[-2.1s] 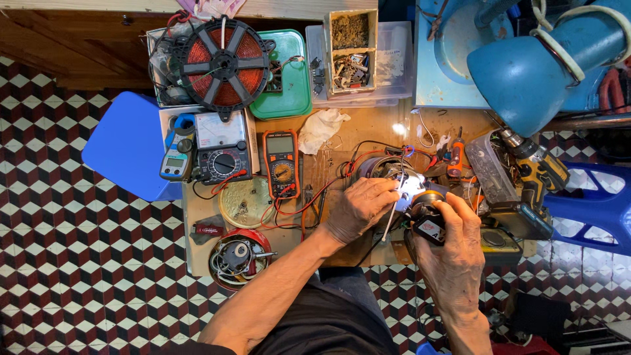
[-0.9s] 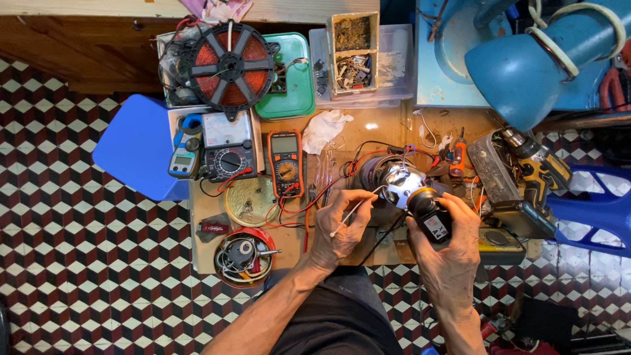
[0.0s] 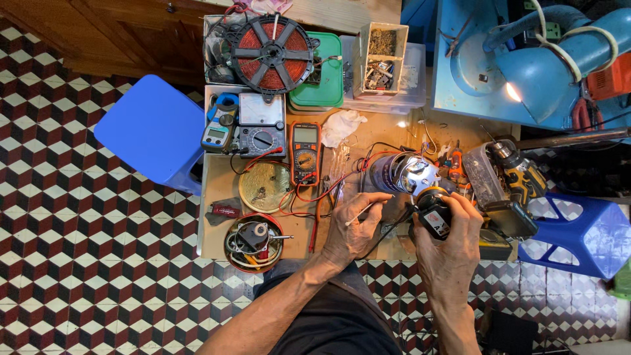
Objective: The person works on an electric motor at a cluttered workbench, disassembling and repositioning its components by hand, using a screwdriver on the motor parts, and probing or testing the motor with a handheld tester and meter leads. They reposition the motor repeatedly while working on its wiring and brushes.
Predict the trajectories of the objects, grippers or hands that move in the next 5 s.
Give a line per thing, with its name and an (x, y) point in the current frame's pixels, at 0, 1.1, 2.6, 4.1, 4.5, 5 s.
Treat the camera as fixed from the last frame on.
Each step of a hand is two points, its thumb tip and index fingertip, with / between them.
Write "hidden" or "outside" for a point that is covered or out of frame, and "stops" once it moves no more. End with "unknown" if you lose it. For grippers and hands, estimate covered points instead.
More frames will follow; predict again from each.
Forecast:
black headlamp with gold rim: (434, 214) (406, 217) hidden (399, 188) (394, 183) (394, 185)
white cotton swab: (362, 212) (372, 204) hidden (434, 207) (428, 211) (448, 200)
electric motor with metal bracket: (407, 175) (407, 175) (409, 171) (415, 151) stops
left hand: (380, 205)/(386, 196) (397, 197)/(406, 187) (418, 211)/(417, 206) (415, 207)/(396, 185) (410, 198)/(391, 177) (416, 193)/(391, 173)
right hand: (417, 220)/(445, 199) (387, 224)/(420, 204) (425, 202)/(422, 194) (422, 196)/(429, 186) (420, 201)/(425, 191) (431, 191)/(437, 183)

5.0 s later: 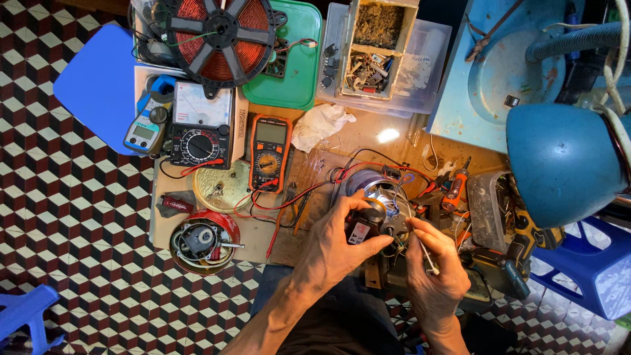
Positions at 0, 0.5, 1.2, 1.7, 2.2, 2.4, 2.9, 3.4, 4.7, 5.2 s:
black headlamp with gold rim: (364, 223) (388, 179) (385, 176) (380, 176) (375, 173) (375, 174) (372, 180) (354, 196) (352, 232) (353, 257)
white cotton swab: (427, 255) (440, 247) (409, 262) (397, 255) (394, 252) (394, 251) (397, 235) hidden (407, 183) (392, 217)
left hand: (387, 240)/(364, 205) (412, 187)/(391, 170) (412, 182)/(385, 172) (407, 181)/(381, 172) (403, 180)/(381, 173) (403, 179)/(380, 173) (397, 184)/(380, 179) (379, 198)/(371, 176) (374, 241)/(358, 205) (372, 276)/(364, 236)
right hand: (410, 237)/(419, 231) (420, 235)/(429, 232) (396, 246)/(405, 239) (394, 240)/(399, 234) (392, 242)/(398, 234) (394, 241)/(398, 234) (401, 225)/(402, 216) (408, 201)/(408, 190) (413, 170)/(412, 162) (487, 232)/(506, 212)

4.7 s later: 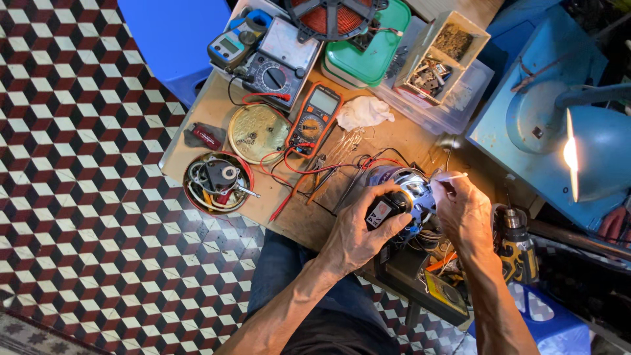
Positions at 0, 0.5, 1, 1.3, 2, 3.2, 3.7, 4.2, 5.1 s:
black headlamp with gold rim: (386, 209) (375, 236) (380, 250) (383, 251) (407, 251) (425, 272) (408, 244) (324, 206) (310, 242)
white cotton swab: (450, 177) (425, 198) stops
yellow and black cordless drill: (516, 256) (516, 256) (516, 256) (516, 256) (516, 256) (504, 272) (505, 253) stops
left hand: (408, 219)/(396, 189) (389, 257)/(390, 220) (383, 274)/(390, 240) (387, 272)/(391, 239) (413, 267)/(417, 236) (425, 292)/(432, 262) (412, 262)/(414, 231) (330, 218)/(319, 189) (321, 260)/(321, 223)
right hand: (435, 184)/(436, 177) (489, 252)/(506, 240) (408, 270)/(412, 267) (417, 237)/(430, 231) (453, 266)/(478, 278) (465, 269)/(488, 263) (447, 316)/(443, 316) (438, 287)/(438, 283) (318, 228)/(334, 214)

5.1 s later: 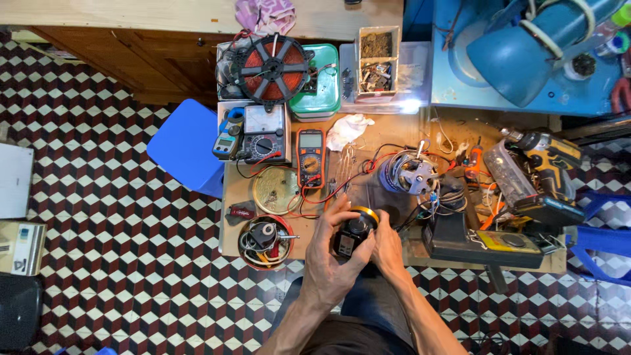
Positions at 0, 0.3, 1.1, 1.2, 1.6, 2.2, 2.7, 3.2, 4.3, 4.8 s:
black headlamp with gold rim: (353, 233) (382, 204) (390, 202) (387, 203) (389, 199) (391, 194) (383, 187) (382, 192) (389, 200) (394, 163)
flat metal file: hidden hidden (472, 236) (483, 224) (465, 192) (438, 182) (446, 176) (456, 171) (479, 194) (477, 194)
left hand: (369, 243)/(354, 214) (397, 215)/(384, 187) (403, 219)/(394, 188) (400, 218)/(393, 187) (405, 218)/(393, 188) (408, 206)/(394, 179) (399, 198)/(386, 172) (400, 200)/(386, 175) (405, 212)/(392, 187) (412, 178)/(402, 151)
right hand: (369, 233)/(378, 215) (374, 237)/(375, 226) (447, 229)/(455, 227) (455, 215)/(473, 212) (442, 181)/(452, 179) (426, 179)/(432, 171) (431, 172)/(439, 168) (437, 169)/(445, 168) (447, 185)/(462, 185) (447, 186)/(461, 186)

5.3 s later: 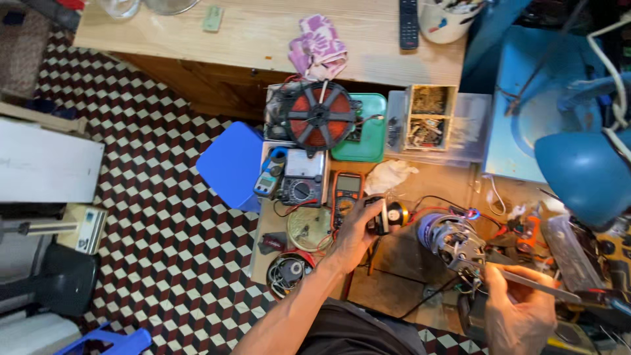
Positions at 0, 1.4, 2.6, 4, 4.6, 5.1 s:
black headlamp with gold rim: (385, 215) (368, 149) (365, 156) (377, 156) stops
electric motor with metal bracket: (452, 242) (452, 242) (452, 242) (452, 253) (447, 252) (446, 253)
flat metal file: (534, 285) (395, 264) hidden hidden hidden hidden
left hand: (378, 204)/(383, 199) (374, 156)/(368, 132) (365, 153)/(363, 141) (461, 249)/(461, 241) (452, 236)/(455, 238) (449, 236)/(455, 238)
right hand: (493, 265)/(511, 271) (387, 279)/(398, 277) (456, 308)/(473, 296) (462, 264)/(465, 262) (462, 251)/(462, 250) (458, 250)/(457, 250)

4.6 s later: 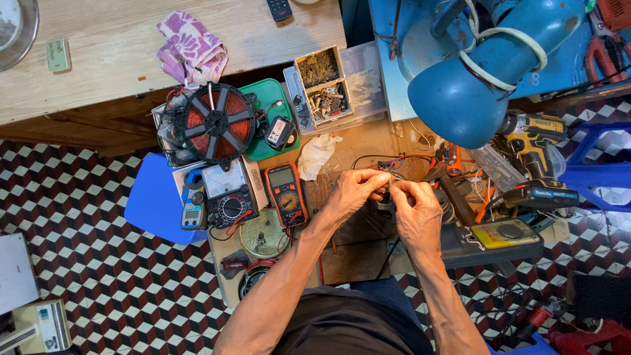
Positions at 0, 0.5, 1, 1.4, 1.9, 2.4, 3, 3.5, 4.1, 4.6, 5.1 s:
left hand: (384, 177)/(389, 177) (382, 178)/(388, 177) (384, 181)/(388, 180) (385, 185)/(387, 183) (386, 187)/(388, 185) (390, 194)/(389, 189) (393, 188)/(390, 181) (391, 193)/(388, 188) (395, 188)/(393, 180) (395, 189)/(391, 183) (381, 193)/(376, 178)
right hand: (394, 188)/(395, 187) (390, 188)/(391, 188) (391, 191)/(394, 192) (393, 192)/(393, 193) (391, 199)/(392, 197) (403, 191)/(405, 187) (402, 177)/(405, 180) (420, 161)/(418, 160) (402, 179)/(407, 178) (407, 170)/(408, 173) (412, 180)/(414, 170)

